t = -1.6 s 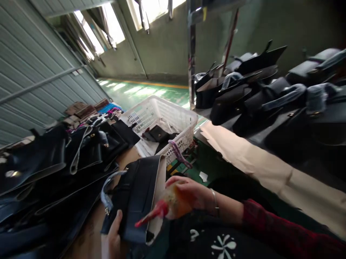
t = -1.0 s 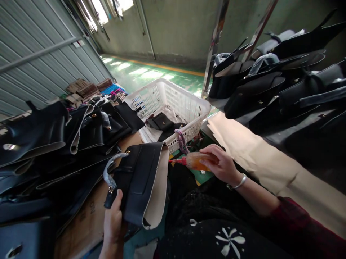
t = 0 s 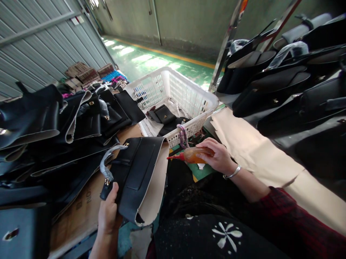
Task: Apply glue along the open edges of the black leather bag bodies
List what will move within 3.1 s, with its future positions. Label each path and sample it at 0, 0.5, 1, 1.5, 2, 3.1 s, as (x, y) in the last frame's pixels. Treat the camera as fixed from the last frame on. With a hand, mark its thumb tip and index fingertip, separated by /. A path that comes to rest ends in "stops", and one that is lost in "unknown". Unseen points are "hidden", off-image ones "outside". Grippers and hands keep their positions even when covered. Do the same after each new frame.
glue squeeze bottle with red nozzle: (194, 155) (195, 164) (198, 165) (194, 162) (195, 179) (196, 197)
right hand: (198, 153)/(196, 149) (198, 162)/(198, 158) (202, 163)/(201, 158) (197, 159)/(197, 156) (199, 176)/(197, 171) (201, 194)/(199, 187)

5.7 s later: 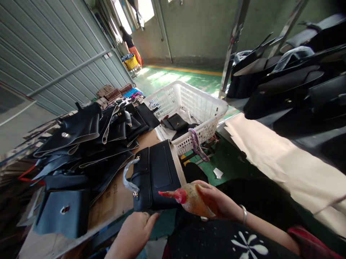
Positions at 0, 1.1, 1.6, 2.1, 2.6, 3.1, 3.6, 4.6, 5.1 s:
black leather bag body with wrapped handle: (156, 175) (144, 155) (141, 163) (138, 170) (141, 163) (139, 163) (139, 163) (131, 170) (133, 166)
glue squeeze bottle with red nozzle: (192, 199) (233, 167) (210, 163) (210, 161) (208, 166) (207, 172) (204, 167) (206, 175) (207, 179)
left hand: (152, 214)/(151, 231) (121, 170)/(111, 156) unknown
right hand: (198, 187)/(190, 188) (239, 158)/(228, 157) (214, 163)/(213, 157) (215, 162)/(212, 156) (212, 167)/(209, 162) (211, 173)/(208, 168) (206, 167)/(205, 163) (210, 176)/(208, 171) (212, 181)/(209, 174)

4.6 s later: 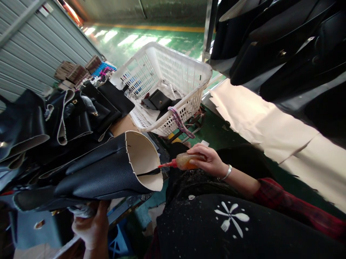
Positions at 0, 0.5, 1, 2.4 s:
glue squeeze bottle with red nozzle: (187, 161) (187, 165) (185, 161) (188, 154)
right hand: (190, 162)/(188, 156) (192, 167)/(189, 160) (189, 163)/(186, 157) (191, 154)/(190, 148)

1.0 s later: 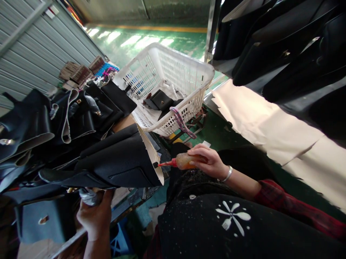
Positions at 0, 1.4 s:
glue squeeze bottle with red nozzle: (187, 161) (190, 154)
right hand: (190, 163)/(187, 157) (192, 154)/(191, 148)

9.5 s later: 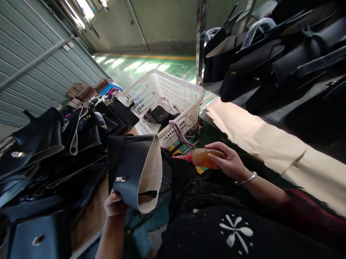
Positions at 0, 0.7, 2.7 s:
glue squeeze bottle with red nozzle: (203, 158) (185, 146) (186, 155)
left hand: (121, 195)/(121, 192) (120, 197)/(123, 186) (121, 196)/(124, 181)
right hand: (206, 155)/(206, 150) (186, 145)/(186, 141) (187, 152)/(187, 149)

